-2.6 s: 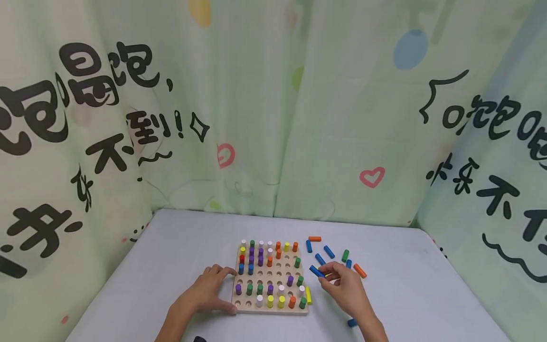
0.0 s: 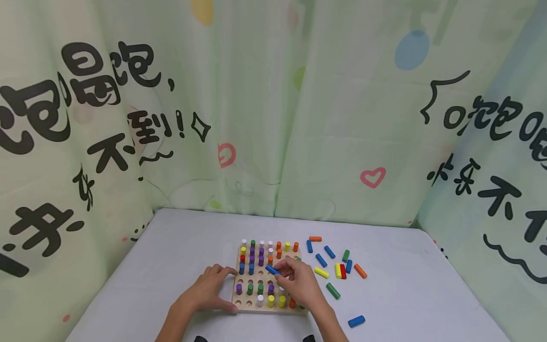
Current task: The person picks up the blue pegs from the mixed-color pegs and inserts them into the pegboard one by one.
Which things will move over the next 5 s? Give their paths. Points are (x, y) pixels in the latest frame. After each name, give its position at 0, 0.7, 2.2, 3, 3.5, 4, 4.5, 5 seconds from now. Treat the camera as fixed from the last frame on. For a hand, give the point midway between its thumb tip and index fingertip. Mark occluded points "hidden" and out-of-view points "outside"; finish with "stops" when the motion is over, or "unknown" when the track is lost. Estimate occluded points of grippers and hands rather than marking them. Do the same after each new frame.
blue peg: (273, 270) (267, 267) (261, 269) stops
right hand: (282, 270) (277, 267) (269, 264) (284, 262) (299, 257) (312, 254) (328, 252) (332, 255)

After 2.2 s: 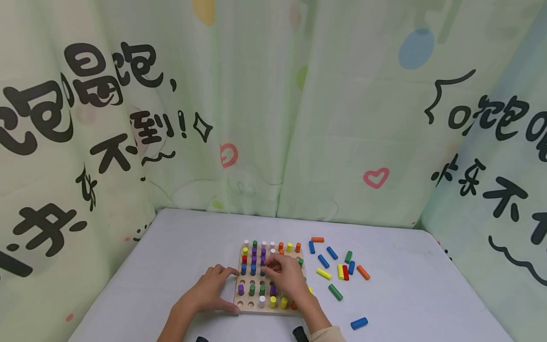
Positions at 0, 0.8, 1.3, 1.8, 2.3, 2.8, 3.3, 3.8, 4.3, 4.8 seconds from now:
right hand: (271, 265) (286, 263) (301, 258) (314, 255) (330, 253) (335, 256) (336, 259) stops

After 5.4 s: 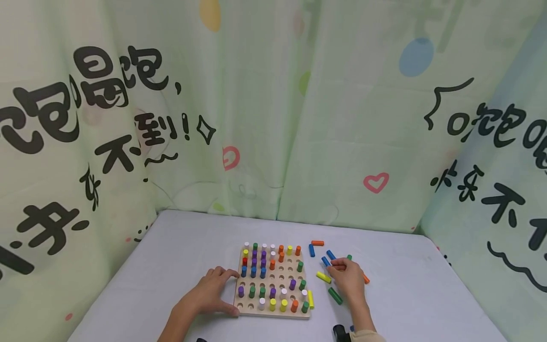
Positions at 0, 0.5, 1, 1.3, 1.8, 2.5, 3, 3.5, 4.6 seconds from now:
blue peg: (327, 262) (324, 260) (319, 256) (312, 256) (302, 258) (286, 271) (276, 275) (275, 275) (272, 273)
right hand: (337, 264) (335, 262) (330, 258) (323, 258) (314, 257) (296, 264) (287, 266) stops

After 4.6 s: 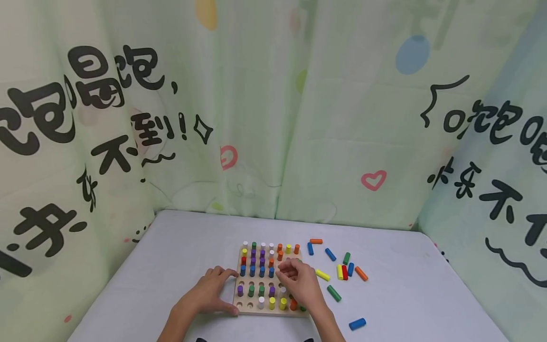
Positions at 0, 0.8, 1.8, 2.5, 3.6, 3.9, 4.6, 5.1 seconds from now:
blue peg: (357, 324) (357, 324) (357, 324) (357, 324) (357, 324) (357, 324) (352, 318) (346, 313)
right hand: (284, 268) (295, 278) (317, 287) (345, 289) (360, 309) (360, 315) (359, 314) (353, 310)

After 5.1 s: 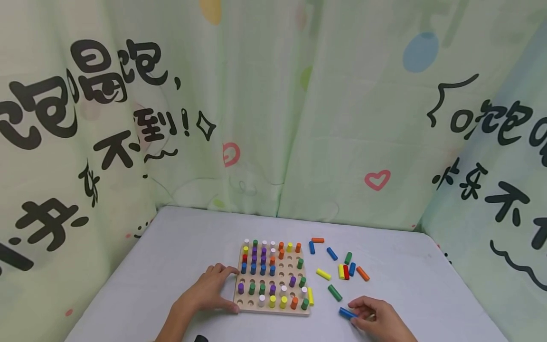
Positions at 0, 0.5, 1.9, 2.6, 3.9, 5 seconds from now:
blue peg: (347, 314) (339, 303) (314, 269) (304, 266) (285, 271) (282, 270)
right hand: (354, 310) (346, 301) (323, 269) (313, 266) (293, 265) (294, 262)

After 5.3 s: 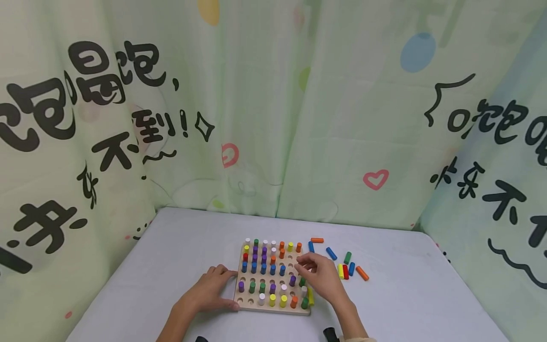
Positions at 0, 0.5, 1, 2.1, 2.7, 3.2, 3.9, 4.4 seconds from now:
right hand: (303, 262) (324, 266) (344, 268) (359, 270) (359, 269) (360, 269) (358, 270) (352, 270)

